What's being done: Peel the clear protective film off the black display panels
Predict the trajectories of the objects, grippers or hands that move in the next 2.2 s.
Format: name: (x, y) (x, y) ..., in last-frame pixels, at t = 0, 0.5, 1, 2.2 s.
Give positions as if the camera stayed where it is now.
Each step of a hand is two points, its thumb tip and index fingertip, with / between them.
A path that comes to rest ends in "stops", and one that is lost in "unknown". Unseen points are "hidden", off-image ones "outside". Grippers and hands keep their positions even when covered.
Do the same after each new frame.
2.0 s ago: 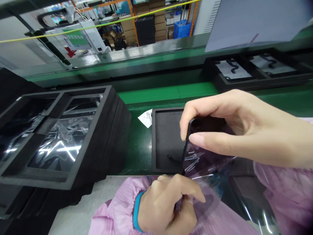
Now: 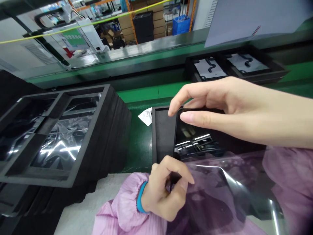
black display panel with clear film: (220, 180) (226, 177) (209, 167) (177, 131)
black foam tray: (231, 67) (231, 67) (231, 67) (205, 69)
right hand: (179, 119)/(171, 119) (175, 118)/(176, 120) (168, 114)/(169, 117) (209, 73)/(208, 79)

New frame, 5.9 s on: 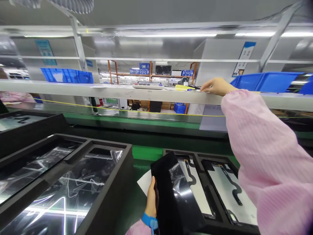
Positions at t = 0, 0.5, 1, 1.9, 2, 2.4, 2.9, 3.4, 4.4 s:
black display panel with clear film: (176, 196) (176, 196) (177, 196) outside outside outside outside outside outside
yellow sheet of red stickers: (184, 87) (184, 87) (185, 88) (176, 180) (194, 202) outside outside outside outside
right hand: (203, 90)/(200, 91) (193, 89)/(185, 88) (197, 83)/(199, 87) (187, 149)/(189, 145) (185, 167)/(183, 162) (184, 186)/(179, 183) outside/(191, 230) outside (175, 189)/(183, 201)

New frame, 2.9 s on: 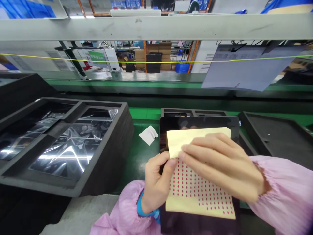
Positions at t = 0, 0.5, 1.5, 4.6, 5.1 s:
black display panel with clear film: (201, 176) (202, 176) (192, 168) hidden (163, 111)
black foam tray: (276, 138) (276, 138) (276, 138) hidden (162, 107)
yellow sheet of red stickers: (200, 173) (199, 178) (198, 179) (193, 174) (193, 187)
left hand: (174, 157)/(183, 166) (174, 162)/(182, 176) (177, 171)/(186, 182) (175, 159)/(178, 160) (174, 168)/(177, 169)
right hand: (197, 162)/(182, 158) (209, 184)/(183, 176) (169, 129)/(177, 136) unknown

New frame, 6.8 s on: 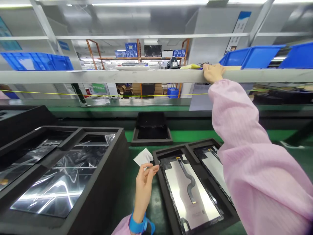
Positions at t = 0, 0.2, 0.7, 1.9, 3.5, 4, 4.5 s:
black foam tray: (203, 185) (203, 185) (204, 183) (202, 173) stops
black display panel with clear film: (188, 191) (188, 191) (185, 189) (170, 191) (193, 198) (198, 207) (170, 218)
left hand: (152, 168)/(152, 168) (172, 190)/(172, 179) outside/(185, 212) (147, 174)/(161, 173) (170, 219)/(153, 170) outside/(155, 185) (140, 218)/(128, 183)
right hand: (209, 59)/(205, 67) (204, 67)/(211, 66) (183, 156)/(180, 152) unknown

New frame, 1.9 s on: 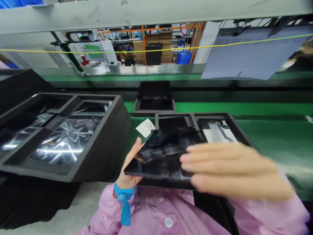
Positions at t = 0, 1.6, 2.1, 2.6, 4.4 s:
black display panel with clear film: (166, 157) (190, 165) (195, 172) (165, 176) (208, 169)
left hand: (144, 141)/(160, 140) (161, 182)/(148, 137) (164, 193)/(149, 151) (136, 174)/(127, 147) (155, 136)/(158, 124)

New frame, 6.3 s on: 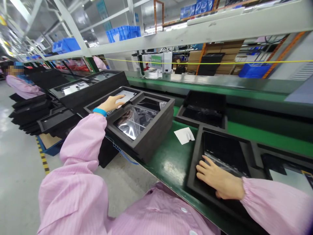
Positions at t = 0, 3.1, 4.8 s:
black display panel with clear film: (225, 157) (235, 177) (245, 178)
right hand: (217, 194)/(201, 178) (262, 136)/(279, 153) (259, 144)/(258, 151)

